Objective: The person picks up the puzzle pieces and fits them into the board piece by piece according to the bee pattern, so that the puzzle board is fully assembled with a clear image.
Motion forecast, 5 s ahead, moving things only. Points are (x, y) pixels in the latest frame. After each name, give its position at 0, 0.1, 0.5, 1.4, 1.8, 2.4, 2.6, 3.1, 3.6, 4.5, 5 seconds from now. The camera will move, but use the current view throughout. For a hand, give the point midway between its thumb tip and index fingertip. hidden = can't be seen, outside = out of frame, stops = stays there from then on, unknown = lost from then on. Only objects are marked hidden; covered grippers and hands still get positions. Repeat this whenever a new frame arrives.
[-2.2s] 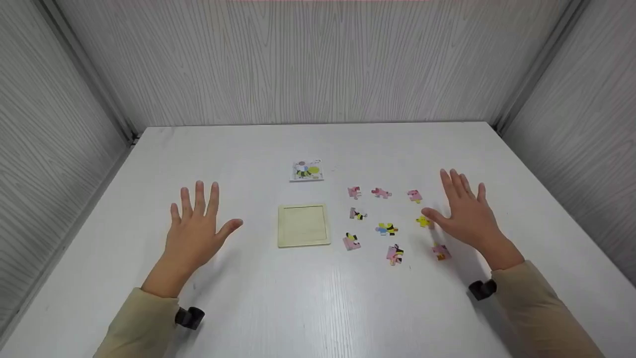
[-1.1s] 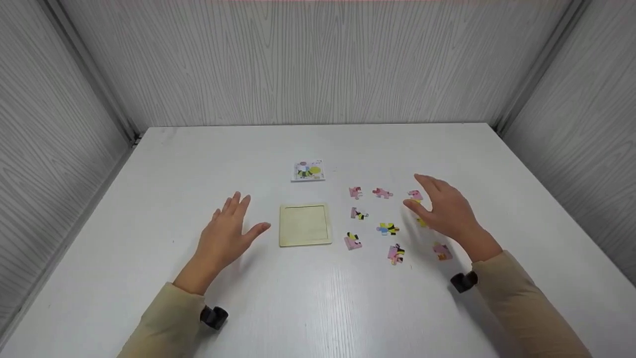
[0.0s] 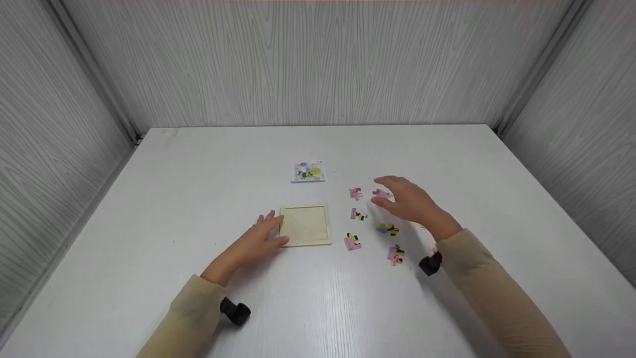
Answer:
pink corner puzzle piece with red patch: (356, 193) (356, 193) (356, 193) (356, 193) (356, 193) (357, 192) (357, 193) (359, 194) (353, 193) (331, 191) (314, 198)
right hand: (370, 186) (367, 186) (360, 184) (358, 178) (355, 185) (353, 190) (353, 190) (356, 190) (352, 187) (328, 188) (311, 194)

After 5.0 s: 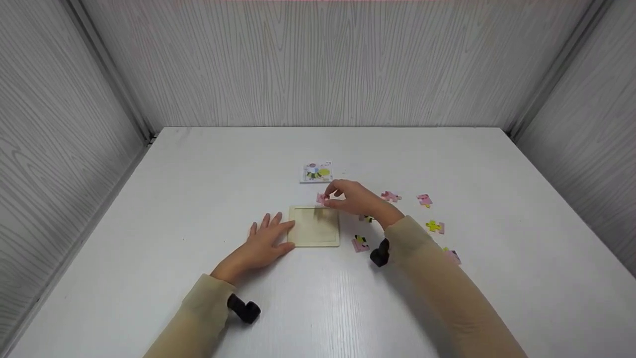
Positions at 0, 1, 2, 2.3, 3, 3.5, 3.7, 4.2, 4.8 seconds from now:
pink corner puzzle piece with red patch: (323, 199) (301, 214) stops
right hand: (319, 195) (298, 210) (296, 211) (299, 207) (317, 201) (334, 199) (340, 197) (359, 196) (379, 192)

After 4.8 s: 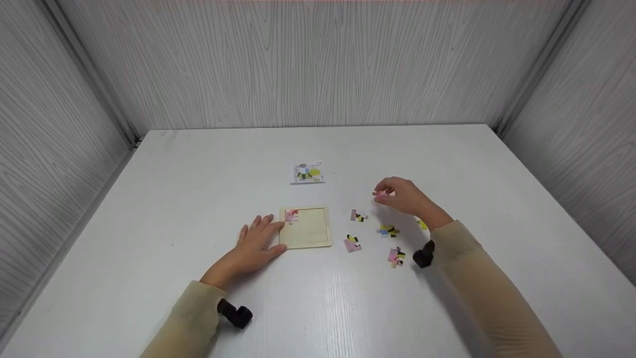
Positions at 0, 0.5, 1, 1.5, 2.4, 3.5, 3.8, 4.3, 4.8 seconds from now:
pink edge puzzle piece with two tabs: (383, 195) (383, 195) (382, 195) (380, 196) (368, 195) (336, 206) (326, 211) (311, 214) (304, 213)
right hand: (370, 191) (380, 190) (381, 192) (380, 192) (368, 192) (337, 203) (327, 208) (314, 212) (306, 211)

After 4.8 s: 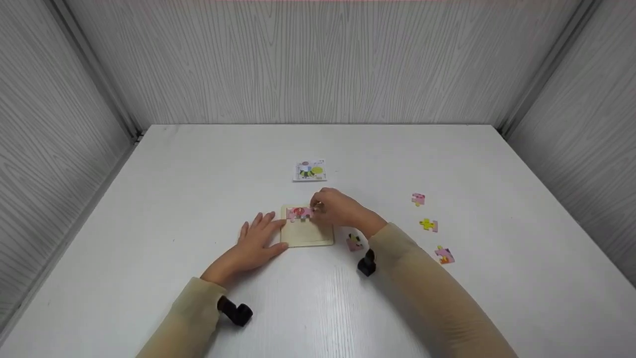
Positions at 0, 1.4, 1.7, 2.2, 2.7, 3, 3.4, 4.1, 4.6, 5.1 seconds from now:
right hand: (308, 209) (302, 210) (301, 211) (299, 209) (308, 206) (322, 202) (346, 196) (394, 194) (415, 193) (419, 195)

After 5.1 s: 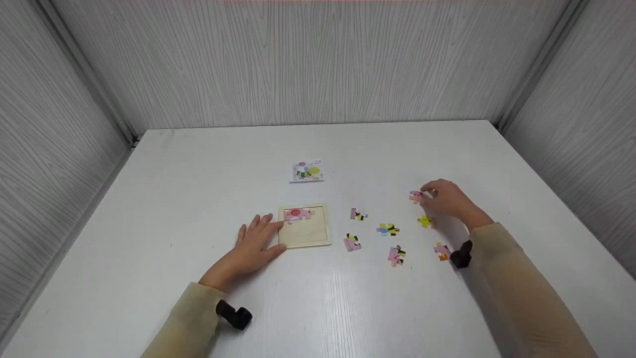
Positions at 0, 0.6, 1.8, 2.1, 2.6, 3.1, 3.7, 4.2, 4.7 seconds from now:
pink corner puzzle piece with yellow tab: (416, 197) (416, 197) (384, 203) (372, 205) (349, 207) (331, 208) (322, 212) stops
right hand: (416, 192) (415, 193) (383, 199) (370, 201) (347, 204) (330, 204) (320, 206) (317, 208) (316, 210)

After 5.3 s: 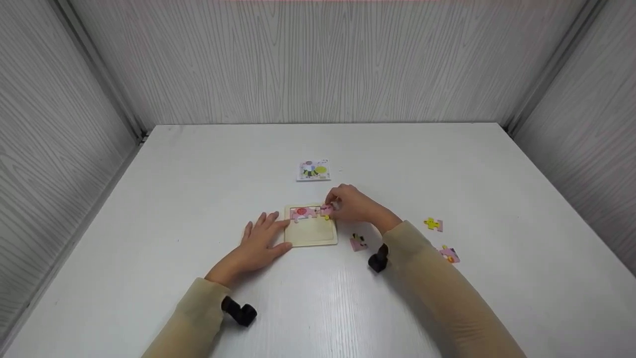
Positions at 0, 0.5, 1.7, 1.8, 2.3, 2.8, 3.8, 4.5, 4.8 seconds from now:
right hand: (323, 206) (323, 208) (316, 208) (316, 207) (317, 205) (333, 201) (364, 205) (363, 210) (363, 211)

